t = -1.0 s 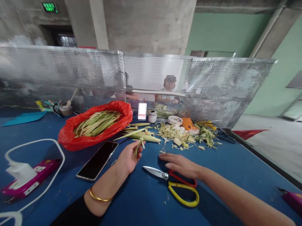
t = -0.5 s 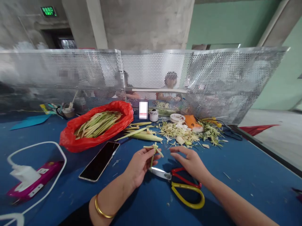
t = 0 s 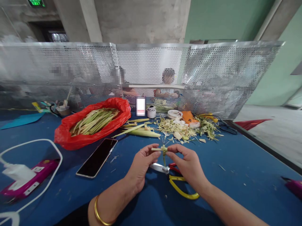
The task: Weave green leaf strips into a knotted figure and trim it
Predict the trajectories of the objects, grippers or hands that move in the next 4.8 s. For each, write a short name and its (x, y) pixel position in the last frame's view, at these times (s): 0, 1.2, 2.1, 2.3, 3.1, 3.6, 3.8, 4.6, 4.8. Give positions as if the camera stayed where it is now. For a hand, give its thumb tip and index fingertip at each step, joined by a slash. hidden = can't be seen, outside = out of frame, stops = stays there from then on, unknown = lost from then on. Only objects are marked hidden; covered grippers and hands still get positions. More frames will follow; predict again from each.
woven green leaf figure: (164, 150) (165, 155) (162, 151) (156, 147) (148, 141) stops
scissors with red and yellow handles: (172, 173) (172, 173) (172, 173) (174, 172) (182, 165) (182, 168) stops
left hand: (161, 151)/(158, 147) (164, 155)/(163, 153) (163, 154)/(161, 154) (158, 150)/(157, 151) (152, 144)/(149, 146) (154, 146)/(151, 147) (151, 144)/(151, 146) (152, 144)/(149, 145) (154, 145)/(149, 147)
right hand: (168, 151)/(166, 153) (169, 150)/(168, 156) (175, 158)/(171, 159) unknown

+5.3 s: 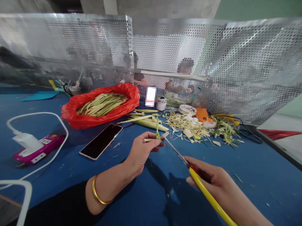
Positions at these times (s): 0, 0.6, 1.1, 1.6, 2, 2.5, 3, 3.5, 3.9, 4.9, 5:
woven green leaf figure: (158, 135) (158, 133) (157, 132) (157, 132) (157, 132) (159, 132) (163, 139) (165, 143) stops
scissors with red and yellow handles: (191, 169) (192, 170) (192, 170) (192, 170) (192, 171) (196, 167) (196, 166) (197, 168) (196, 169) (195, 168) (196, 164)
left hand: (163, 140)/(158, 139) (159, 138)/(157, 135) (159, 138)/(156, 134) (159, 137)/(156, 134) (159, 137)/(156, 134) (161, 138)/(161, 136) (164, 143)/(161, 141) (162, 149)/(164, 147) (164, 150)/(166, 148) stops
right hand: (184, 177)/(178, 166) (185, 179)/(178, 164) (187, 178)/(179, 167) (186, 179)/(179, 167) (186, 180)/(179, 170) (188, 175)/(182, 157) (189, 173)/(183, 156) (192, 178)/(183, 161) (189, 176)/(179, 161) (189, 174)/(181, 162) (189, 170)/(183, 160)

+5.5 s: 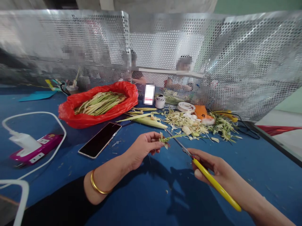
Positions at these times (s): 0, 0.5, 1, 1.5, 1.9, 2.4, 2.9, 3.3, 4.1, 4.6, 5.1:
woven green leaf figure: (165, 140) (166, 142) (166, 142) (167, 142) (166, 140) (166, 139) (167, 143) (167, 142) (167, 142) (170, 142) (170, 144)
scissors with red and yellow handles: (195, 161) (196, 165) (198, 165) (198, 165) (197, 160) (198, 164) (198, 163) (195, 158) (189, 165) stops
left hand: (167, 143)/(163, 141) (166, 146)/(165, 144) (167, 146)/(165, 144) (168, 146)/(165, 144) (167, 144)/(163, 142) (166, 144)/(164, 143) (167, 147)/(165, 146) (168, 146)/(165, 141) (166, 140)/(166, 141) (164, 135)/(166, 140) (169, 149)/(169, 148)
right hand: (189, 168)/(181, 152) (190, 173)/(181, 156) (192, 172)/(183, 154) (190, 172)/(180, 160) (190, 165)/(182, 152) (192, 170)/(182, 157) (191, 170)/(180, 157) (190, 163)/(187, 151) (188, 155)/(186, 157) (176, 146)/(174, 149) (175, 149)/(174, 151)

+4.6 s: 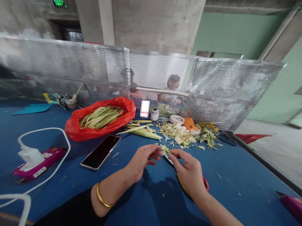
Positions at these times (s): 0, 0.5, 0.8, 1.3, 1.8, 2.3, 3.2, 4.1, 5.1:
woven green leaf figure: (166, 150) (165, 152) (166, 152) (165, 153) (169, 148) (195, 141) hidden hidden hidden
scissors with red and yellow handles: (178, 172) (178, 172) (178, 172) (178, 172) (178, 172) (178, 172) (178, 172) (176, 178) (188, 154)
long pale green leaf: (134, 129) (134, 129) (134, 129) (134, 129) (134, 129) (134, 129) (134, 129) (143, 130) (137, 129)
left hand: (161, 145)/(162, 149) (165, 156)/(165, 156) (164, 149)/(165, 156) (163, 147)/(164, 151) (157, 143)/(159, 147) (144, 148)/(144, 145) (147, 146)/(147, 147) (145, 130)/(146, 131) (130, 124)/(132, 122)
right hand: (170, 154)/(169, 156) (169, 156)/(169, 158) (169, 156)/(168, 158) (169, 157)/(167, 158) (172, 153)/(171, 154) (194, 139)/(194, 141) (185, 160)/(186, 157) (183, 186)/(169, 172) (191, 155)/(190, 151)

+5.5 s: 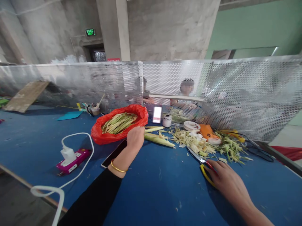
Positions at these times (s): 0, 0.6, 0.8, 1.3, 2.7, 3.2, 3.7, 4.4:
long pale green leaf: (151, 130) (175, 147) (178, 144) (189, 142) (178, 150) (177, 163) (184, 168) (207, 183)
thin leaf fiber strand: hidden hidden hidden hidden hidden (173, 151) (184, 166) (190, 161)
left hand: (144, 132)/(145, 133) (164, 144)/(164, 138) (168, 148)/(164, 140) (166, 145)/(166, 149) (175, 164)/(177, 157) (160, 137)/(160, 143) (181, 162)/(181, 170) (163, 169)/(162, 175)
right hand: (207, 166)/(206, 162) (190, 155)/(187, 157) (189, 156)/(190, 168) (195, 151)/(193, 157) (192, 160)/(188, 157) (192, 166)/(190, 169) (182, 166)/(177, 158) (225, 144)/(224, 153)

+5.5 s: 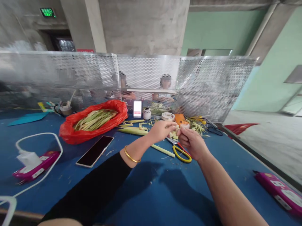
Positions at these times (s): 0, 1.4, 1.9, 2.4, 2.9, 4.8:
scissors with red and yellow handles: (176, 147) (176, 147) (176, 147) (176, 147) (176, 147) (173, 138)
thin leaf fiber strand: (178, 127) (161, 142) (158, 149) (162, 145) (163, 143) hidden
left hand: (173, 127)/(176, 126) (165, 130)/(165, 133) (168, 136)/(166, 139) (168, 135)/(172, 141) (173, 142)/(171, 145) (146, 127)/(147, 132)
right hand: (181, 126)/(180, 134) (167, 135)/(165, 135) (172, 133)/(172, 136) (171, 134)/(172, 137) (172, 133)/(174, 136) (176, 133)/(169, 140)

